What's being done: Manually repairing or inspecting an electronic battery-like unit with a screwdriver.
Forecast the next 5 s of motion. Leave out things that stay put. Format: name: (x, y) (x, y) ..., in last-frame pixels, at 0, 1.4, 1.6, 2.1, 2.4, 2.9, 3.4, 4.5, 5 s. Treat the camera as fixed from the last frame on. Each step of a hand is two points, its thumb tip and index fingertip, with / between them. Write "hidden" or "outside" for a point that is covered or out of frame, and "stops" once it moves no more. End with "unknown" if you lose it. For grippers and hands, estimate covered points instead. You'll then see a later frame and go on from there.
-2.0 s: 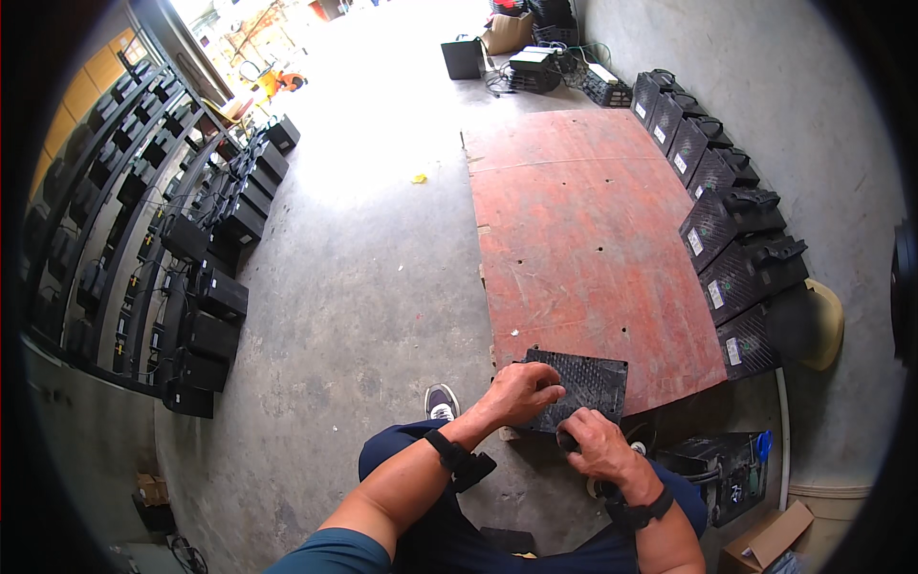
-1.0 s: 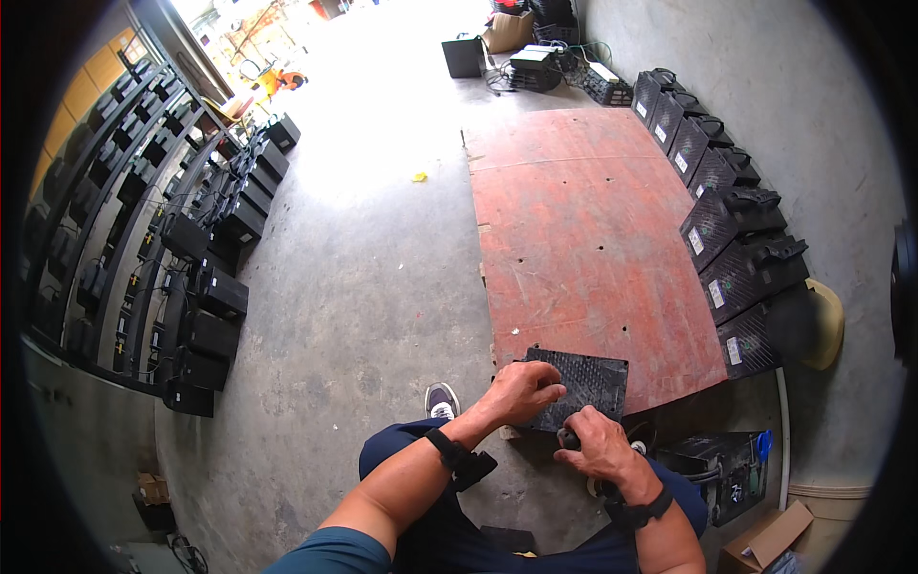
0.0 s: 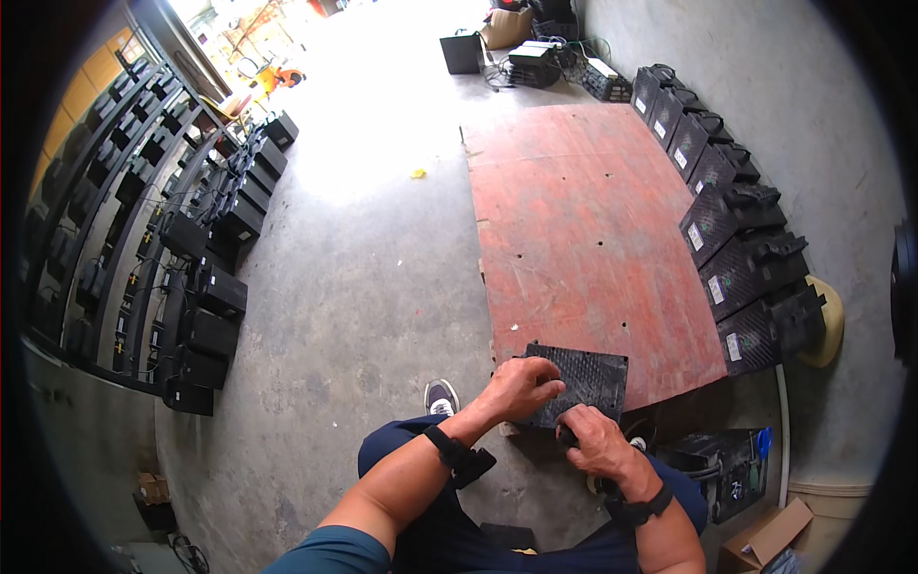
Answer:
black and yellow screwdriver: (565, 435) (568, 434) (571, 435) (568, 434) (569, 436) (569, 435) (571, 437) (574, 437) (602, 420)
left hand: (560, 387)/(554, 375) (559, 386)/(554, 377) (556, 386)/(550, 379) (534, 387)/(527, 377) stops
right hand: (559, 453)/(564, 422) (569, 452)/(567, 421) (568, 448)/(566, 420) (568, 448)/(564, 422) (566, 447)/(565, 421) (570, 452)/(566, 422) (567, 449)/(565, 422) (568, 449)/(573, 426) (599, 428)/(605, 407)

